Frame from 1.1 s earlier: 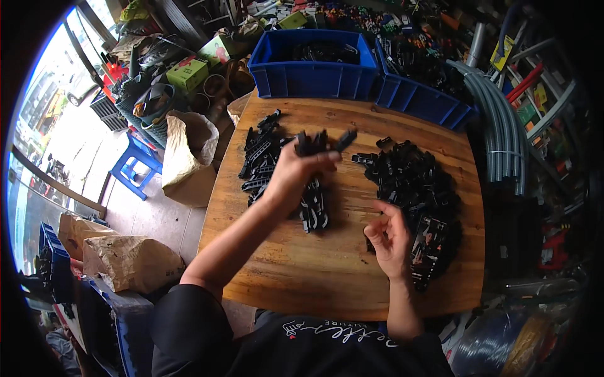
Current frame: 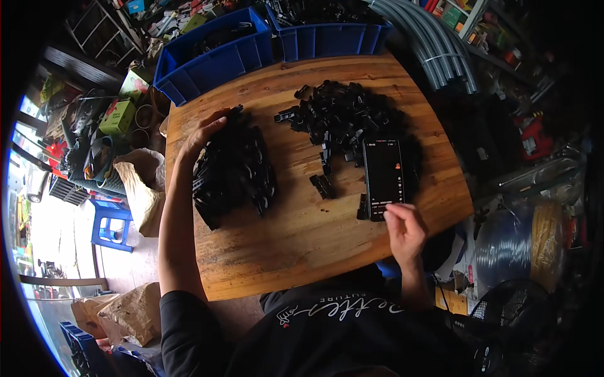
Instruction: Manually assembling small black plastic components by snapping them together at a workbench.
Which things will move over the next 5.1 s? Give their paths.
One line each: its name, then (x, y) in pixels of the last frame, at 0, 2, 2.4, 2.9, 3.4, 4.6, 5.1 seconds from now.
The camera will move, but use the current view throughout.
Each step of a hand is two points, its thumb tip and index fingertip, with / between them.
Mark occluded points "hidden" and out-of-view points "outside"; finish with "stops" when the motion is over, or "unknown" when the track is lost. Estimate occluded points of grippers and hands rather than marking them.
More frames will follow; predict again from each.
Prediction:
bunch of black plastic clip assemblies: hidden (271, 183) (278, 183) (289, 190) (303, 195) (301, 200) (299, 204)
left hand: (221, 120)/(223, 111) (271, 195)/(276, 187) (275, 198)/(275, 186) (297, 207)/(279, 198) (307, 212)/(293, 208) (297, 215)/(287, 199) (292, 215)/(283, 200)
right hand: (386, 213)/(388, 207) (289, 199)/(285, 186) (292, 199)/(289, 186) (295, 200)/(293, 188) (306, 203)/(305, 182) (306, 209)/(296, 189) (309, 207)/(306, 195)

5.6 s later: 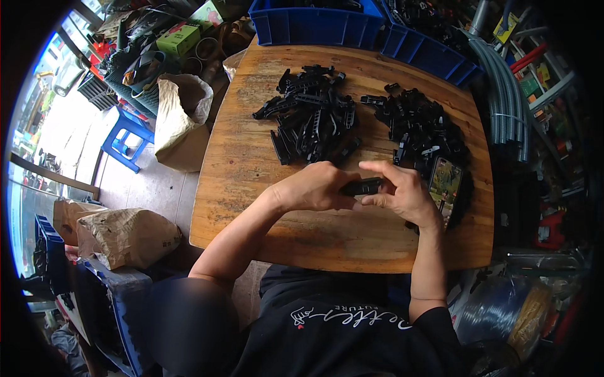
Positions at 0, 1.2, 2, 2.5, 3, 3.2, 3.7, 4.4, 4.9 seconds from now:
bunch of black plastic clip assemblies: (361, 187) (329, 137) (362, 173) (360, 175) (298, 111) (280, 103) (330, 174) (323, 139) (329, 145)
left hand: (349, 212)/(353, 185) (332, 157)/(341, 151) (364, 189)/(363, 168) (364, 188)/(357, 169) (312, 126)/(322, 115) (298, 119)/(305, 94) (343, 185)/(347, 183) (332, 156)/(339, 149) (335, 161)/(339, 151)
right hand: (365, 200)/(365, 168) (372, 180)/(378, 167) (374, 181)/(383, 168) (369, 178)/(379, 165) (376, 128)/(372, 124) (336, 151)/(327, 140) (365, 183)/(361, 176) (364, 174)/(368, 169) (380, 170)/(386, 159)

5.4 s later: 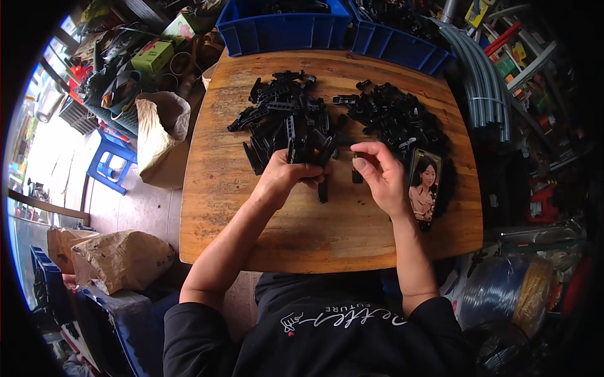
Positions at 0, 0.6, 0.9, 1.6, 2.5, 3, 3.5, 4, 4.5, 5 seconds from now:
bunch of black plastic clip assemblies: (308, 149) (332, 169) (338, 174) (337, 173) hidden hidden hidden hidden hidden hidden
bunch of black plastic clip assemblies: hidden hidden hidden hidden hidden (318, 144) (340, 157) (342, 163) (340, 171) (280, 149)
left hand: (318, 169)/(320, 156) (340, 181)/(335, 162) (340, 186)/(339, 168) (345, 191)/(338, 183) outside (308, 152)/(314, 127) (334, 170)/(336, 152) (345, 180)/(338, 160) (346, 181)/(339, 173) (298, 154)/(292, 137)
right hand: (356, 161)/(355, 152) (349, 175)/(357, 157) (351, 181)/(350, 155) (346, 181)/(356, 171) (363, 165)/(366, 158) (348, 169)/(351, 158) (362, 169)/(365, 155) (349, 170)/(357, 151) (350, 169)/(354, 166) (355, 128)/(356, 120)

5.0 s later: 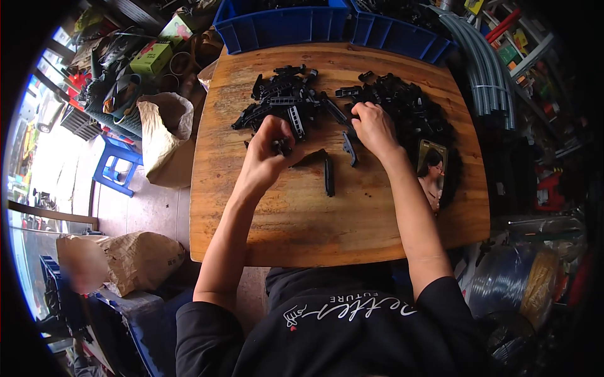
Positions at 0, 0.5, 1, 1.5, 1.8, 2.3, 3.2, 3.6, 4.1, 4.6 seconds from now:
bunch of black plastic clip assemblies: (281, 146) (300, 147) (324, 161) (319, 158) (329, 168) (337, 170) (331, 171) (296, 150) (349, 194) (317, 152)
small black plastic clip: (352, 111) (336, 171) (350, 151) (345, 163) (346, 165) hidden hidden hidden hidden hidden
left hand: (300, 150)/(292, 134) (305, 154)/(304, 119) (323, 168)/(316, 156) (325, 170)/(326, 165) (336, 180)/(332, 166) (343, 184)/(336, 169) (340, 186)/(336, 178) (314, 160)/(315, 143) (328, 200)/(339, 184) (323, 163)/(321, 156)
right hand: (355, 120)/(356, 112) (345, 161)/(343, 164) (347, 156)/(345, 154) (349, 168)/(348, 160) (345, 171)/(346, 159) (349, 179)/(344, 159) (336, 179)/(348, 172) (374, 123)/(373, 119) (363, 142)/(363, 134) (352, 160)/(349, 144)

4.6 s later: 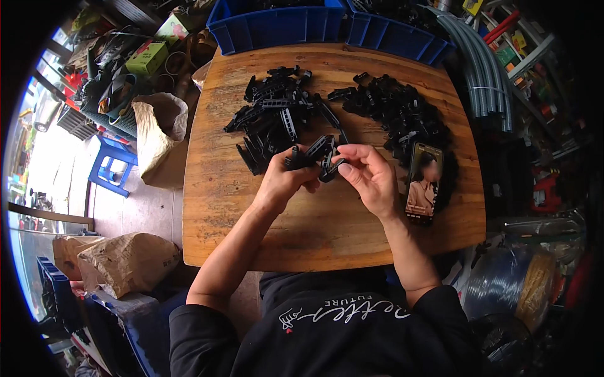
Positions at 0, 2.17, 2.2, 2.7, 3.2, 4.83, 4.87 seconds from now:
bunch of black plastic clip assemblies: hidden hidden hidden (337, 163) (344, 161) (308, 175) (308, 176)
small black plastic clip: hidden (357, 167) (357, 167) (344, 167) hidden hidden hidden
small black plastic clip: hidden hidden hidden hidden hidden (340, 144) (348, 154)
left hand: (316, 167)/(314, 160) (332, 101)/(310, 94) (331, 120)/(311, 111) (334, 176)/(333, 157) (344, 178)/(335, 162) (295, 175)/(311, 163) (296, 173)/(313, 162)
right hand: (345, 164)/(343, 148) (362, 163)/(366, 154) (361, 162)/(365, 154) (352, 172)/(354, 161) (349, 173)/(354, 152) (349, 145)/(355, 140) (347, 153)/(352, 147)

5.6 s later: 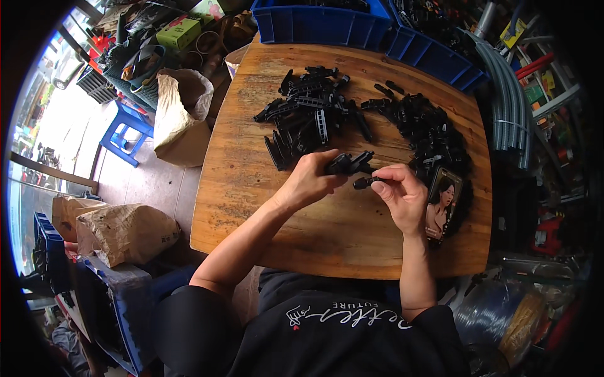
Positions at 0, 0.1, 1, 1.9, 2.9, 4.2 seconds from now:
bunch of black plastic clip assemblies: (349, 164) (354, 172) (364, 184) (360, 186) (300, 127) hidden
long black plastic lever: (362, 163) (362, 163) (362, 163) (362, 163) (362, 163) (361, 189)
left hand: (345, 178)/(344, 171) (346, 187)/(348, 172) (364, 201)/(360, 181) (354, 197)/(355, 181) (302, 95)/(314, 100) (345, 196)/(351, 188)
right hand: (374, 185)/(379, 174) (372, 184)/(377, 173) (366, 194)/(375, 167) (364, 198)/(374, 178) (370, 155)/(372, 149) (382, 168)/(381, 160)

